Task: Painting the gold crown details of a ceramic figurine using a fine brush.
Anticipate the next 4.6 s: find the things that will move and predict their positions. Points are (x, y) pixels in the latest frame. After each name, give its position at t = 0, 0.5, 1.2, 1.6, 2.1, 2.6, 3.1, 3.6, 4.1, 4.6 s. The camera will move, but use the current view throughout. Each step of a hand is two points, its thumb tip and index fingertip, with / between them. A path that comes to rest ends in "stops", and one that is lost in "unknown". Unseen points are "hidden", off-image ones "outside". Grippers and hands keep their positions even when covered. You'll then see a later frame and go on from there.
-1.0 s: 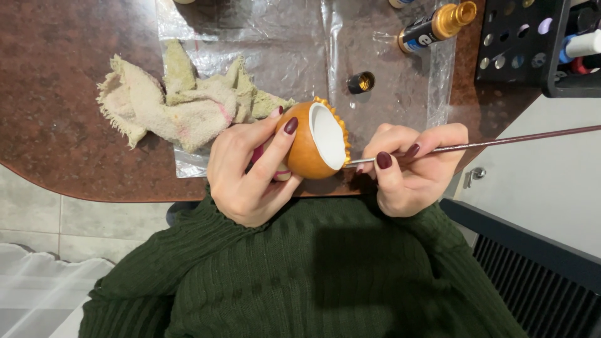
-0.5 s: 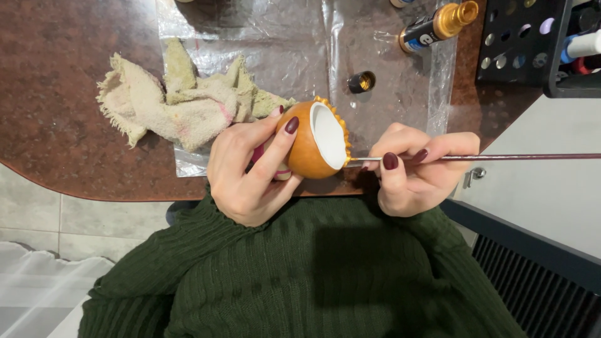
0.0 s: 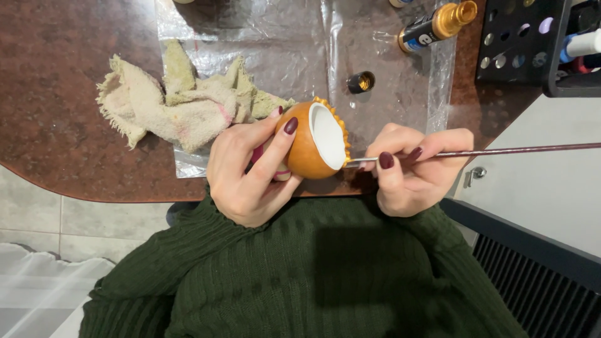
hollow ceramic figurine with gold crown: (308, 141) (307, 142) (306, 142) (307, 142) (308, 144) (306, 152) (306, 151) (306, 153) (312, 182) (312, 179)
fine paintbrush with maroon handle: (474, 153) (473, 156) (460, 215) (461, 214) (474, 212) (465, 211) (464, 210) (471, 212) (478, 203) (471, 197)
left hand: (294, 163)/(290, 124) (295, 163)/(289, 124) (295, 163)/(285, 122) (296, 163)/(285, 122) (293, 161)/(289, 129) (289, 156)/(296, 144) (288, 158)/(294, 142) (288, 163)/(294, 144) (300, 184)/(296, 187) (299, 183)/(295, 184)
right hand: (383, 157)/(424, 147) (382, 157)/(423, 150) (371, 178)/(423, 181) (373, 178)/(423, 180) (388, 179)/(433, 183) (374, 179)/(425, 179) (373, 180)/(423, 181) (375, 179)/(425, 182) (396, 195)/(443, 184) (385, 193)/(431, 185)

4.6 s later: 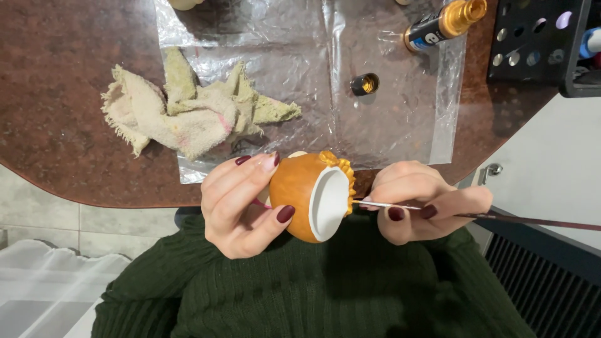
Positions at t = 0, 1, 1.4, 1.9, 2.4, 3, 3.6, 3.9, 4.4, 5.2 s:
fine paintbrush with maroon handle: (480, 216) (479, 217) (480, 218) (492, 212) (475, 211) stops
right hand: (387, 207)/(437, 200) (387, 208)/(437, 200) (384, 208)/(436, 204) (409, 211)/(448, 200) (409, 200)/(430, 191) (402, 195)/(426, 192) (403, 195)/(427, 192) (403, 194)/(426, 191) (403, 194)/(426, 191) (402, 199)/(424, 198)

